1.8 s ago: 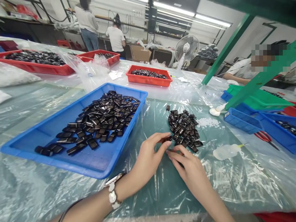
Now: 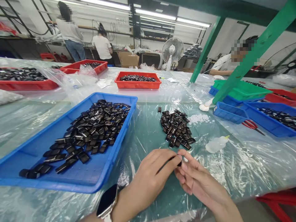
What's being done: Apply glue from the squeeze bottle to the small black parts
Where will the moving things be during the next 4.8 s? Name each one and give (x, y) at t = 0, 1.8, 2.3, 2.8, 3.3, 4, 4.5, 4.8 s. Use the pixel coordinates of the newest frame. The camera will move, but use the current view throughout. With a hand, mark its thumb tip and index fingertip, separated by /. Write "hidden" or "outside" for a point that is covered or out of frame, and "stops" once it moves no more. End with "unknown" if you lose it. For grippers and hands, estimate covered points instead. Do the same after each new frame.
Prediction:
translucent glue squeeze bottle: (216, 144) hidden hidden (205, 171) (209, 173) (209, 171) stops
small black plastic part: hidden (161, 159) (170, 152) (176, 160) (177, 161) stops
left hand: (176, 166)/(183, 160) (167, 155)/(164, 162) (170, 154)/(178, 147) (175, 162)/(183, 155) (178, 166)/(184, 153) (179, 166)/(185, 156) stops

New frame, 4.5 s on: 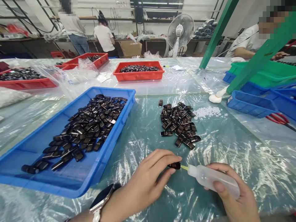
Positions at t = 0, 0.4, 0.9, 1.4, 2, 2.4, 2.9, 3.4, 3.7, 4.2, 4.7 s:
translucent glue squeeze bottle: (213, 179) (214, 180) (215, 180) (216, 181) (215, 180) (215, 181) (230, 182) (214, 138) stops
small black plastic part: (174, 165) (175, 166) (175, 165) (176, 165) (176, 166) (176, 166) (160, 147) (159, 147) (159, 148) (160, 148) (170, 158)
left hand: (173, 169)/(184, 161) (173, 171)/(184, 161) (175, 170)/(183, 160) (172, 169)/(185, 161) (172, 169)/(183, 162) (172, 170)/(183, 162) (160, 151)/(164, 138) (161, 149)/(166, 142) (159, 150)/(166, 144) (160, 151)/(165, 144) (165, 161)/(175, 153)
right hand: (211, 172)/(207, 172) (213, 171)/(207, 173) (212, 172)/(209, 173) (214, 175)/(210, 174) (215, 175)/(210, 175) (214, 174)/(210, 174) (246, 180)/(226, 172) (211, 141)/(216, 132) (189, 161)/(185, 154) (168, 158)/(161, 163) (179, 155)/(175, 162)

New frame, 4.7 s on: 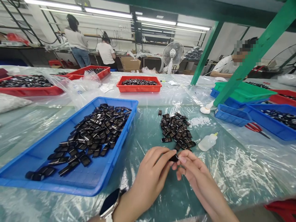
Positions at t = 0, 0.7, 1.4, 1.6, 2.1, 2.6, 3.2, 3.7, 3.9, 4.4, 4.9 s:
translucent glue squeeze bottle: (208, 142) (208, 142) (204, 145) (203, 146) (204, 149) (205, 172) (203, 177) (209, 180) (211, 182) stops
small black plastic part: (166, 140) (166, 140) (164, 142) (163, 145) (161, 152) (159, 162) (169, 159) (176, 167) (178, 169) stops
left hand: (170, 161)/(178, 153) (122, 139)/(122, 114) (159, 153)/(167, 153) (153, 155)/(169, 150) (162, 153)/(163, 160) (167, 155)/(161, 167) (170, 160)/(175, 165) (178, 171)/(183, 166) (180, 174)/(185, 168) stops
right hand: (181, 154)/(178, 161) (229, 164)/(229, 154) (204, 149)/(205, 143) (203, 149)/(203, 143) (204, 151)/(202, 144) (210, 164)/(199, 163) (208, 166)/(195, 169) (207, 173)/(202, 172) (210, 175)/(204, 174) (210, 175)/(203, 175) (208, 174)/(202, 177)

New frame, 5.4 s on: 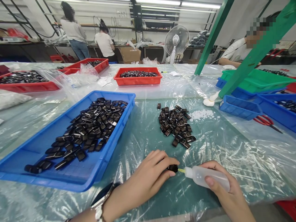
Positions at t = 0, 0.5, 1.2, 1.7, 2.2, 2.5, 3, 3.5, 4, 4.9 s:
translucent glue squeeze bottle: (207, 178) (207, 177) (208, 175) (208, 176) (208, 175) (208, 176) (208, 178) (206, 151) (205, 133) (205, 133)
small black plastic part: (173, 168) (173, 168) (174, 161) (173, 162) (173, 162) (173, 163) (173, 164) (159, 146) (146, 136) (156, 144)
left hand: (174, 172)/(180, 168) (174, 172)/(180, 167) (169, 162)/(180, 155) (170, 165)/(179, 157) (170, 165)/(179, 158) (169, 165)/(179, 159) (170, 167)/(179, 160) (157, 150)/(164, 143) (147, 138)/(148, 134) (154, 147)/(159, 142)

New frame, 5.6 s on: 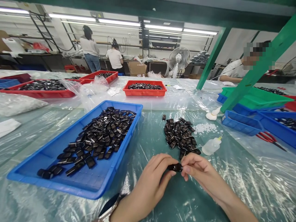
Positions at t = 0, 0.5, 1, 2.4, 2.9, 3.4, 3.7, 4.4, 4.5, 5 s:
translucent glue squeeze bottle: (211, 146) (211, 146) (208, 148) hidden hidden hidden (223, 196) stops
small black plastic part: (175, 167) (169, 156) hidden hidden hidden hidden hidden hidden hidden hidden
small black plastic part: hidden hidden hidden (170, 161) (172, 162) (180, 175) (183, 180) stops
left hand: (172, 169)/(179, 165) (149, 160)/(162, 147) (159, 163)/(176, 150) (169, 160)/(174, 165) (171, 164)/(180, 157) (180, 179)/(188, 170) (183, 184)/(190, 173) (183, 186)/(192, 177) stops
right hand: (182, 164)/(182, 168) (210, 164)/(209, 155) (207, 148)/(208, 143) unknown

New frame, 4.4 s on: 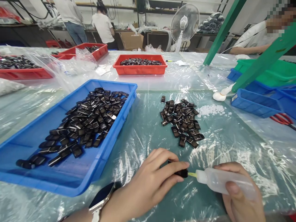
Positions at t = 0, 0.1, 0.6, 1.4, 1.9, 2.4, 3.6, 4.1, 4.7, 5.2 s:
translucent glue squeeze bottle: (225, 183) (225, 182) (224, 182) (221, 179) (222, 180) (223, 180) (223, 181) (225, 169) (220, 144) (220, 144)
small black plastic part: (182, 173) (182, 173) (180, 171) (178, 165) (177, 166) (179, 168) (179, 169) (158, 143) (157, 144) (169, 151)
left hand: (180, 178)/(192, 167) (180, 178)/(191, 167) (181, 177)/(189, 166) (178, 167)/(188, 155) (178, 171)/(189, 152) (178, 174)/(189, 157) (180, 175)/(190, 162) (160, 147)/(161, 129) (160, 147)/(168, 137) (166, 157)/(176, 148)
right hand: (224, 178)/(220, 172) (224, 178)/(220, 172) (223, 178)/(220, 170) (216, 174)/(218, 170) (217, 177)/(218, 170) (222, 178)/(220, 171) (228, 180)/(220, 169) (245, 168)/(224, 159) (204, 163)/(213, 150) (173, 154)/(165, 156)

